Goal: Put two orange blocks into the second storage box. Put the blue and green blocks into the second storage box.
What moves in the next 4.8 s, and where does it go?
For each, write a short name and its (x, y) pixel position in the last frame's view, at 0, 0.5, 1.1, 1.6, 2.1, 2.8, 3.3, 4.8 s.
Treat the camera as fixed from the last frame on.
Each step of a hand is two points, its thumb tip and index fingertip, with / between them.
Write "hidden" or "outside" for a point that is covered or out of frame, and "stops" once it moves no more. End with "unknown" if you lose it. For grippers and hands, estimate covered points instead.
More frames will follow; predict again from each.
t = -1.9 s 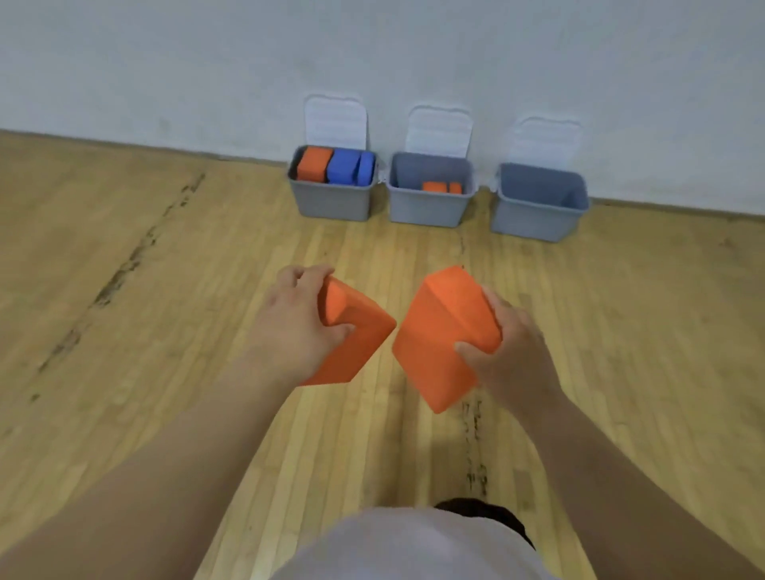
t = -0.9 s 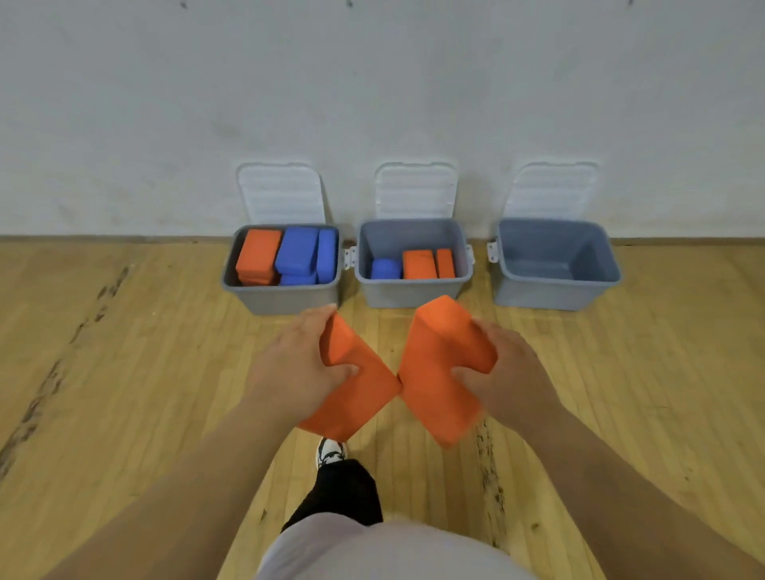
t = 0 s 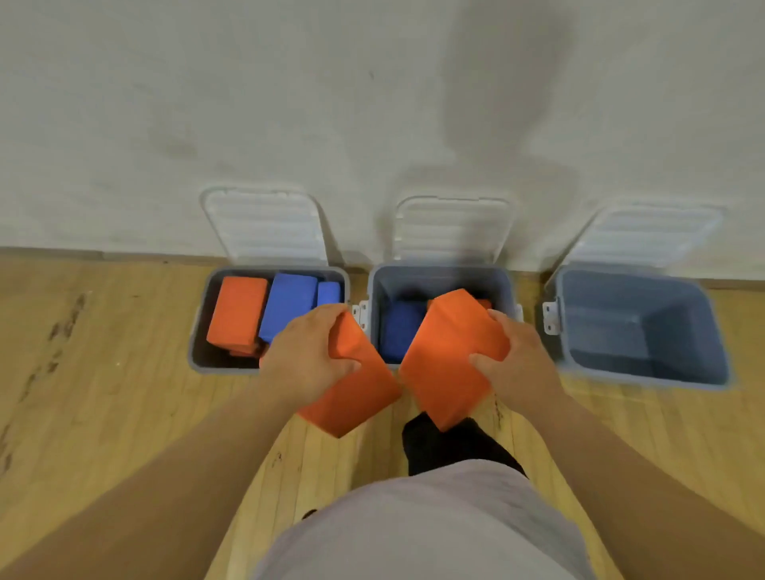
orange foam block: (351, 378) (373, 302) (402, 305) (407, 296) (411, 300) (411, 300) hidden hidden
orange foam block: (452, 356) (416, 293) (398, 264) (398, 264) (398, 264) hidden hidden hidden
left hand: (362, 365)/(344, 303) (379, 290)/(368, 261) (398, 294)/(390, 268) (400, 303)/(389, 274) (400, 305)/(405, 265) (454, 459)/(529, 429) outside unknown
right hand: (471, 358)/(489, 311) (428, 283)/(435, 260) (414, 325)/(424, 297) (419, 316)/(440, 306) (443, 321)/(475, 304) outside outside unknown

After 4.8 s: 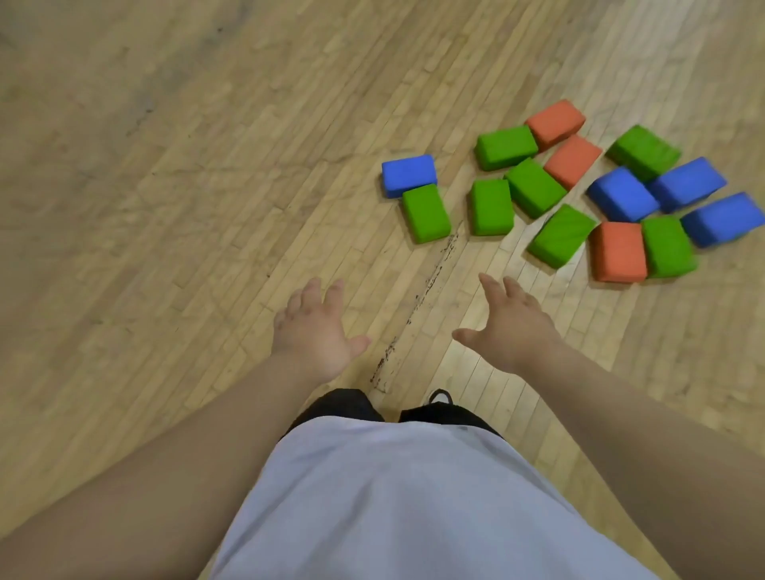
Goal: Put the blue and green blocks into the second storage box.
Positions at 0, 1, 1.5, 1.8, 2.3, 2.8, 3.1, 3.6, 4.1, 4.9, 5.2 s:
blue foam block: (409, 175) (409, 175) (409, 175) (409, 175) (417, 174) (415, 176) (414, 165) (411, 65) outside (364, 210) (433, 439)
green foam block: (426, 213) (426, 213) (426, 213) (426, 213) (427, 213) (426, 216) (436, 203) (459, 98) outside (382, 131) (379, 328)
left hand: (371, 331)/(336, 275) (414, 88)/(401, 56) (429, 87)/(419, 68) (410, 137)/(407, 123) (409, 173)/(408, 156) (408, 172)/(410, 158) (410, 161)/(411, 147) (405, 62)/(401, 44) outside (382, 207)/(329, 223) (461, 439)/(423, 509)
right hand: (453, 329)/(487, 269) (475, 102)/(509, 76) (474, 95)/(493, 82) (443, 151)/(461, 143) (427, 195)/(447, 188) (423, 197)/(442, 192) (434, 182)/(453, 174) (455, 76)/(479, 57) outside (377, 130)/(322, 99) (386, 339)/(308, 352)

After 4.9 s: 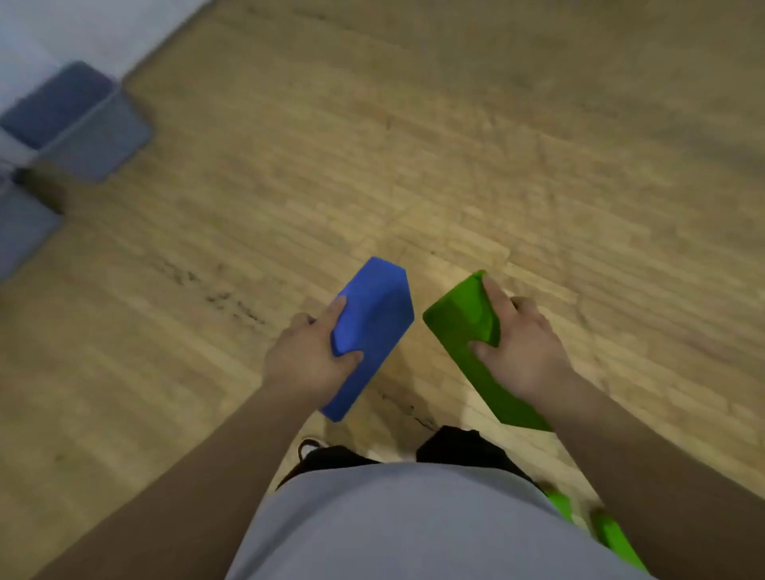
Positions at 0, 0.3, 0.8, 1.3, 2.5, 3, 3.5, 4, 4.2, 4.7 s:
blue foam block: (371, 329) (108, 404) outside outside outside outside outside outside outside outside
green foam block: (478, 347) (225, 352) (3, 397) (5, 242) outside outside outside outside outside outside
left hand: (360, 347)/(339, 291) (97, 425)/(52, 386) outside outside outside outside outside outside outside outside
right hand: (467, 339)/(490, 269) (201, 353)/(181, 280) outside outside outside outside outside outside outside outside

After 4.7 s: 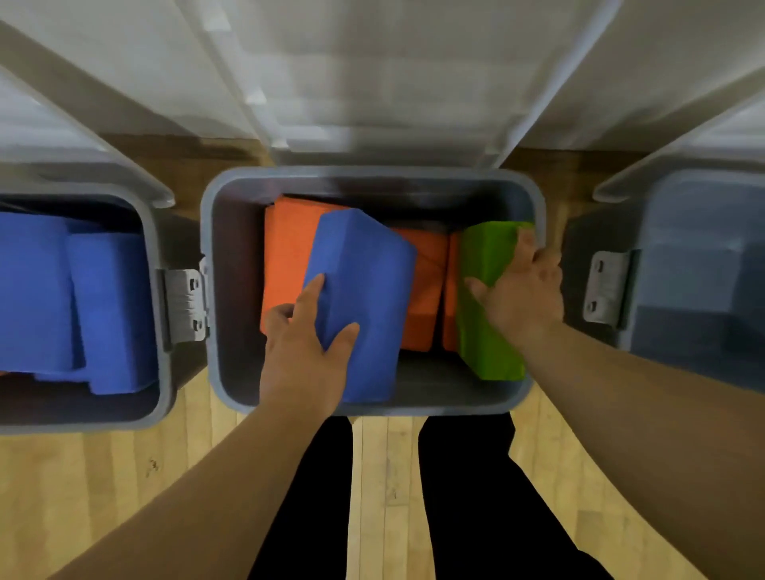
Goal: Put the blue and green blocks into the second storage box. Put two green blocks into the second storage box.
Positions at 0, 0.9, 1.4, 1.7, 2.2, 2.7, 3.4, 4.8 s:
blue foam block: (361, 301) (418, 277) stops
green foam block: (493, 299) (504, 286) stops
left hand: (350, 323)/(314, 273) (389, 303)/(358, 250) (366, 461)/(319, 319) unknown
right hand: (466, 275)/(527, 225) (432, 327)/(461, 269) (511, 458)/(557, 354) outside unknown

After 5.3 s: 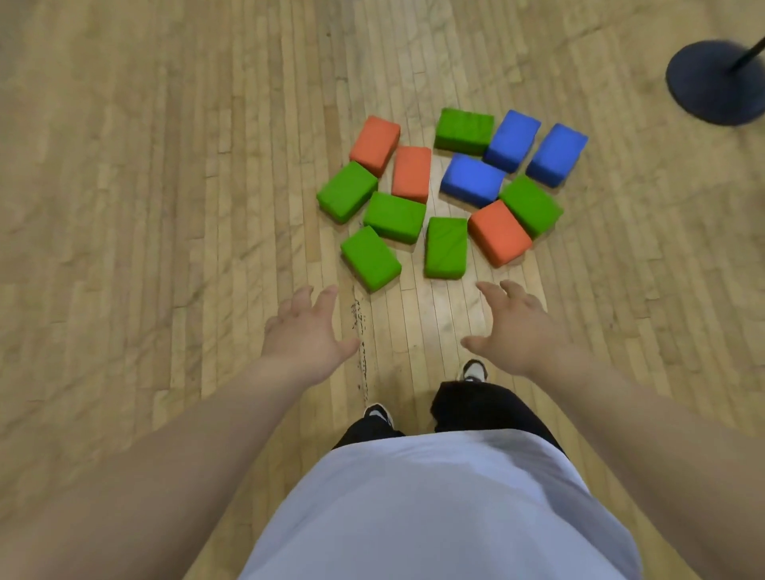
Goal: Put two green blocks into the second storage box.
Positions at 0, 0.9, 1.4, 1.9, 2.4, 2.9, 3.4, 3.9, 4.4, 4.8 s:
green foam block: (371, 258) (371, 258) (378, 261) (366, 242) (327, 231) (461, 422) outside outside outside outside
green foam block: (394, 216) (394, 216) (388, 214) (397, 220) (366, 193) (392, 311) outside outside outside outside
left hand: (359, 333)/(329, 281) (383, 237)/(365, 212) (370, 254)/(357, 242) (365, 244)/(348, 230) (331, 237)/(291, 225) (474, 433)/(423, 488) outside outside unknown
right hand: (461, 339)/(482, 278) (412, 227)/(412, 196) (397, 237)/(397, 204) (400, 239)/(406, 207) (386, 212)/(373, 170) (467, 307)/(374, 280) outside outside unknown

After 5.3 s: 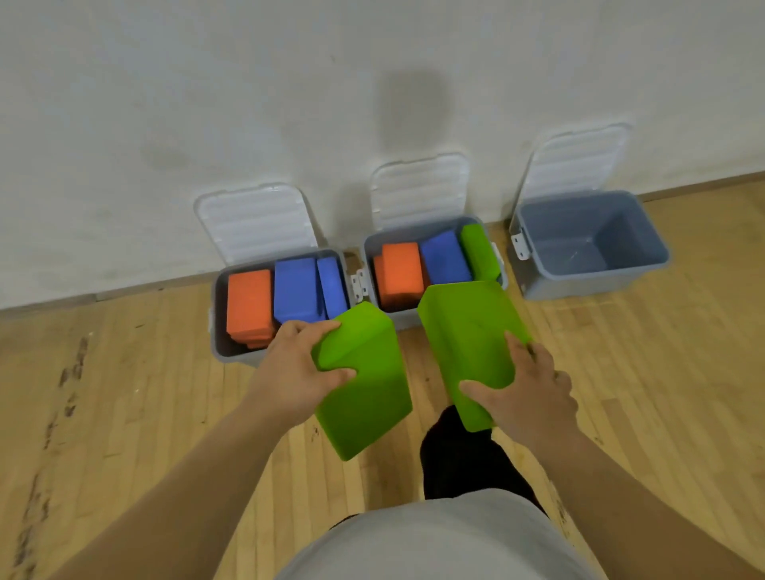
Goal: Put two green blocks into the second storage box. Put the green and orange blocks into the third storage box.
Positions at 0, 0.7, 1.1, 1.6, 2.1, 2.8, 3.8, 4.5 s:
green foam block: (362, 379) (390, 234) (388, 251) (408, 248) (407, 246) (407, 246) hidden hidden
green foam block: (473, 344) (446, 220) (447, 252) (447, 253) (447, 253) (447, 253) hidden hidden
left hand: (354, 369)/(336, 316) (384, 231)/(376, 217) (382, 248)/(378, 235) (403, 243)/(395, 229) (409, 254)/(400, 233) (451, 261)/(469, 224) outside unknown
right hand: (464, 382)/(513, 332) (430, 231)/(451, 212) (429, 260)/(447, 245) (418, 256)/(427, 237) (443, 262)/(460, 251) (518, 340)/(572, 346) outside unknown

